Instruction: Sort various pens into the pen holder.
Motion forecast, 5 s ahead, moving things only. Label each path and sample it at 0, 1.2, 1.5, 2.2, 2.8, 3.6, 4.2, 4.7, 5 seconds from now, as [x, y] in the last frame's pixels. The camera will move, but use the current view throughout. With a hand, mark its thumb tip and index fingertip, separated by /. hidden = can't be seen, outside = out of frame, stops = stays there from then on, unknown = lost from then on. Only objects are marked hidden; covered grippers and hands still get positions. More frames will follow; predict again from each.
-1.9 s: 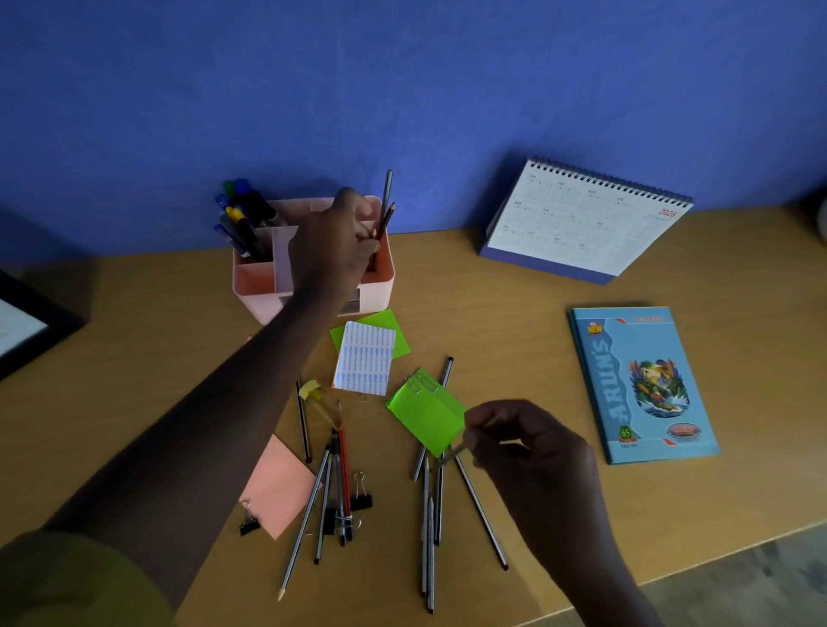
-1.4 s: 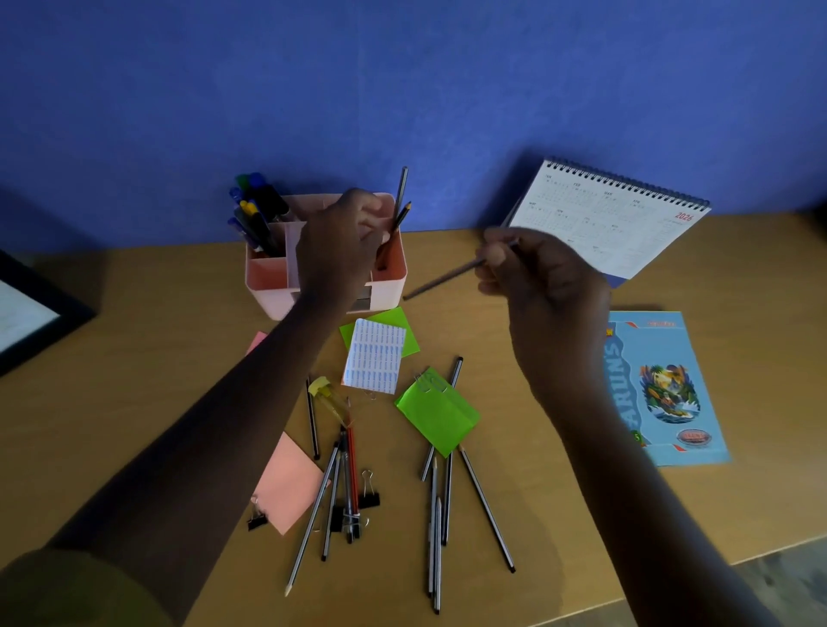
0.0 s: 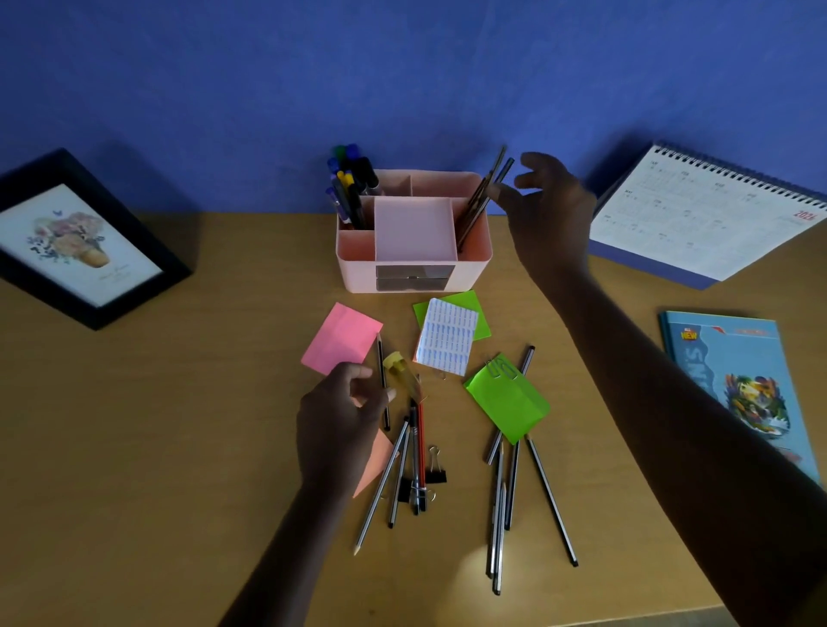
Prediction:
black striped pencil: [382, 381] [432, 335] [503, 209] [477, 221] hidden hidden hidden hidden hidden
silver striped pencil: [381, 487] [381, 487] [381, 487] [397, 422] [431, 391] [514, 203] [478, 220] hidden hidden
silver striped pencil: [398, 476] [398, 476] [398, 476] [398, 476] [398, 476] [398, 476] [409, 440] [402, 430] [400, 411]
left hand: [392, 389]/[371, 374] [415, 371]/[417, 359] [406, 420]/[398, 407] [412, 433]/[403, 421] [390, 339]/[388, 317] [405, 399]/[400, 383] [415, 450]/[410, 424] [398, 431]/[401, 418] [404, 424]/[401, 408]
right hand: [498, 179]/[531, 153] [460, 301]/[453, 295] [557, 176]/[548, 177] [504, 196]/[493, 207] [458, 345]/[450, 344] [569, 163]/[564, 156] [503, 189]/[497, 202] [508, 214]/[520, 198] [451, 349]/[458, 329]

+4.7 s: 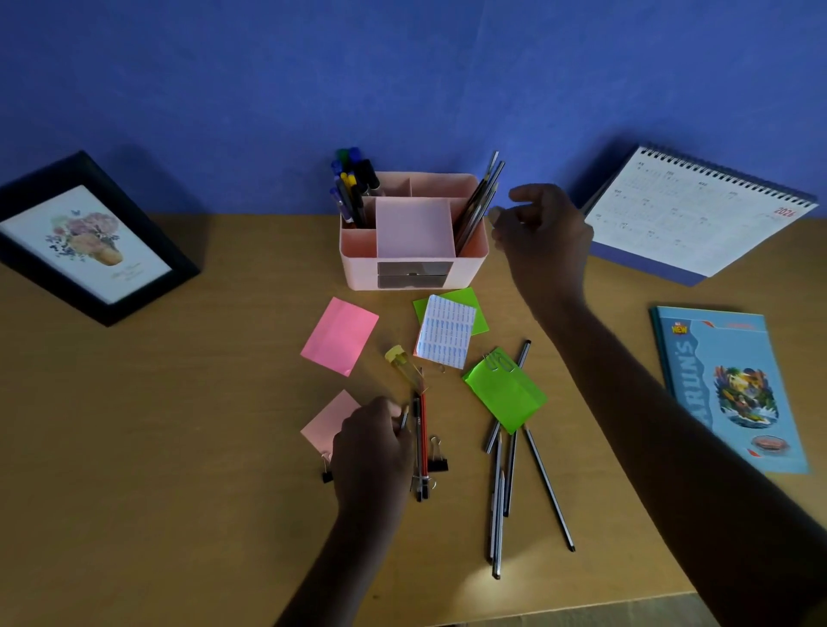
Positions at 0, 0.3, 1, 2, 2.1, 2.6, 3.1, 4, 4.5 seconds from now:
silver striped pencil: [403, 420] [403, 401] [488, 249] [471, 222] [471, 223] hidden hidden hidden hidden
red pencil: [424, 437] [424, 437] [424, 437] [424, 437] [424, 437] [424, 437] [439, 427] [459, 382] [508, 191]
black-capped ballpoint pen: [417, 447] [417, 447] hidden [418, 443] [418, 444] [402, 410] [403, 397] hidden hidden
left hand: [400, 421]/[402, 409] [406, 413]/[403, 397] [425, 342]/[416, 318] [423, 415]/[415, 418] [425, 415]/[416, 417] [410, 419]/[403, 414] [414, 412]/[412, 405] [453, 336]/[452, 319] [419, 336]/[429, 332]
right hand: [503, 211]/[514, 197] [450, 339]/[456, 320] [523, 219]/[517, 221] [488, 200]/[485, 208] [490, 197]/[492, 204] [443, 393]/[443, 392] [433, 390]/[440, 392] [459, 357]/[464, 345] [516, 181]/[520, 188]

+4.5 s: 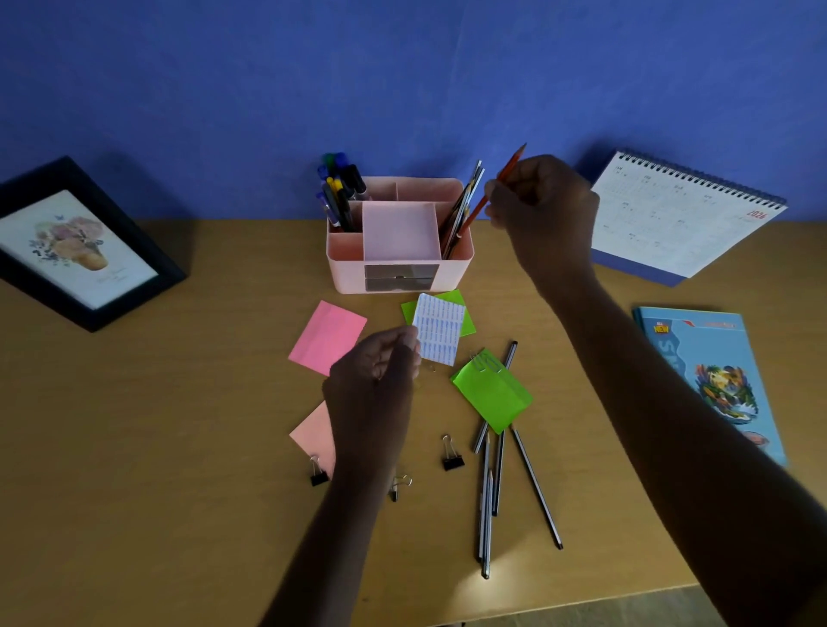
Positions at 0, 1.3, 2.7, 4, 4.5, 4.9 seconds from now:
red pencil: [490, 194] [467, 212] [467, 212] hidden hidden hidden
silver striped pencil: [536, 486] [536, 486] [498, 201] [467, 200] hidden hidden
silver striped pencil: [487, 516] [487, 516] [509, 515] [519, 516] [555, 386] [492, 217]
black striped pencil: [499, 471] [499, 471] [499, 471] [530, 476] [544, 430] [555, 451]
left hand: [405, 337]/[415, 333] [488, 473]/[491, 466] [501, 537]/[490, 519] [505, 525]/[494, 521] [475, 364]/[470, 347] [455, 202]/[446, 200]
right hand: [498, 185]/[502, 192] [508, 349]/[508, 349] [520, 176]/[526, 170] [524, 425]/[526, 430] [548, 451]/[541, 447] [566, 483]/[553, 440]

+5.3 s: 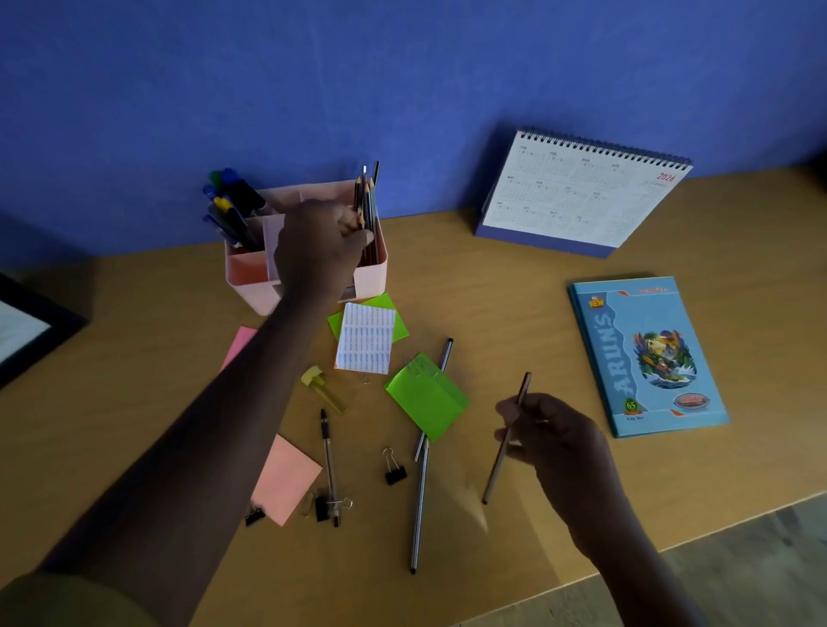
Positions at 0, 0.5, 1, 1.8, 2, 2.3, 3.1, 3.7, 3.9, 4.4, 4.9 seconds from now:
black striped pencil: [507, 437] [446, 272] [372, 209] [366, 228] hidden hidden hidden hidden hidden hidden hidden
silver striped pencil: [420, 504] [420, 504] [420, 504] [406, 472] [417, 472] [419, 480] [381, 284] [345, 230] [346, 229] hidden hidden
silver striped pencil: [433, 399] [433, 399] [433, 399] [433, 399] [433, 399] [433, 399] [433, 399] [418, 400] [416, 409] [399, 447] [399, 468]
left hand: [370, 227]/[356, 222] [368, 222]/[354, 211] [316, 257]/[318, 260] [443, 484]/[421, 486] [441, 480]/[427, 484] [429, 487]/[423, 488] [420, 422]/[394, 416] [425, 458]/[411, 459] [420, 461]/[409, 460] [394, 471]/[394, 466] [364, 464]/[378, 454]
right hand: [510, 411]/[502, 410] [470, 255]/[461, 262] [380, 183]/[390, 196] [373, 213]/[385, 226] [401, 264]/[409, 273] [439, 330]/[440, 334] [425, 241]/[425, 246] [374, 201]/[376, 210] [368, 208]/[374, 219] [385, 222]/[388, 229] [419, 453]/[405, 435]

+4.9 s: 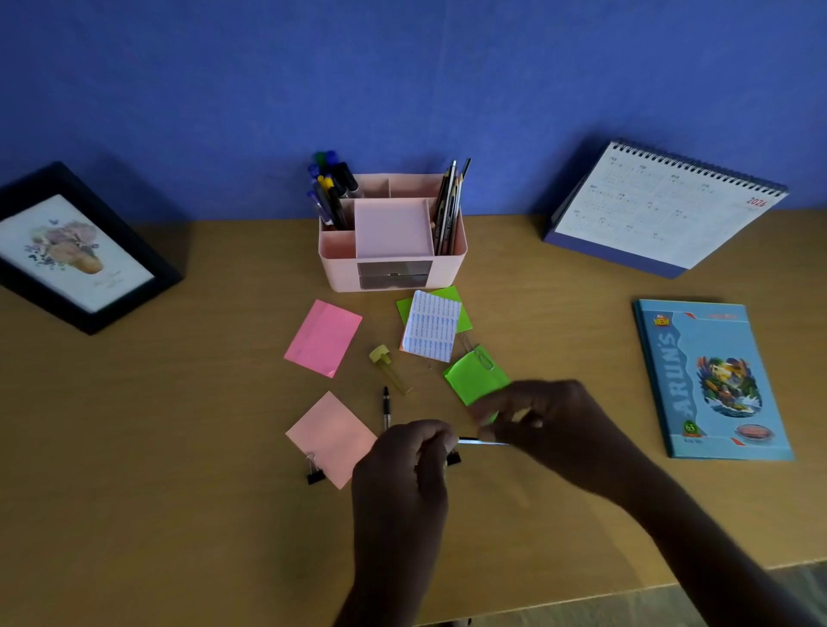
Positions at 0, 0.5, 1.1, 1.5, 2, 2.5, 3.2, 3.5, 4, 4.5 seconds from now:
silver striped pencil: [481, 442] [494, 293] [455, 207] [453, 207] [456, 205] hidden hidden hidden hidden hidden
small yellow glue bottle: [388, 368] [388, 368] [388, 368] [388, 368] [384, 362] [383, 366] [361, 259] [359, 242] [356, 223] [356, 222]
left hand: [437, 439]/[453, 431] [446, 360]/[450, 350] [430, 411]/[437, 419] [389, 432]/[393, 432] [368, 392]/[378, 381] [361, 363]/[371, 369] [362, 286]/[351, 265] [349, 269]/[349, 232] [345, 249]/[342, 215] [340, 248]/[337, 219]
right hand: [488, 436]/[477, 417] [500, 271]/[503, 266] [463, 193]/[467, 198] [452, 204]/[463, 202] [394, 374]/[397, 365] [383, 371]/[384, 354] [383, 270]/[380, 257] [377, 251]/[373, 239] [379, 234]/[368, 222] [378, 236]/[379, 211]

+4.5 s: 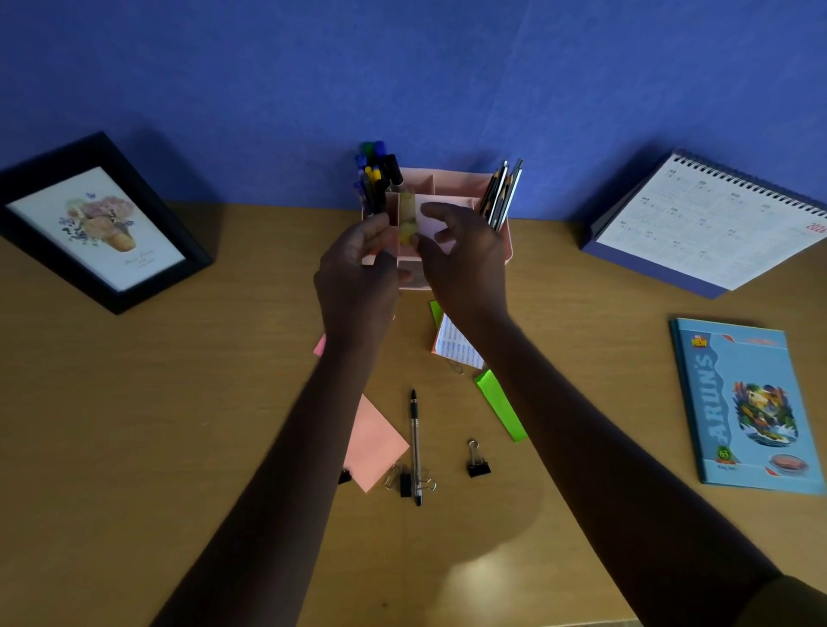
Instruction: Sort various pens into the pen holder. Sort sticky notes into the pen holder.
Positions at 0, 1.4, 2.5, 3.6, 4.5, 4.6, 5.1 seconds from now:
black-capped ballpoint pen: [416, 447] [434, 334] [369, 193] hidden hidden hidden hidden
peach sticky note pad: [372, 443] [372, 443] [372, 443] [376, 449] [415, 311] [431, 278] [476, 145]
left hand: [387, 245]/[386, 215] [426, 348]/[415, 344] [361, 436]/[340, 413] [350, 429]/[340, 419] [384, 333]/[362, 313] [405, 288]/[384, 253] [477, 109]/[467, 88]
right hand: [425, 235]/[429, 209] [445, 310]/[440, 304] [380, 187]/[380, 185] [389, 453]/[388, 420] [476, 319]/[467, 309] [491, 282]/[481, 267] [532, 111]/[517, 124]

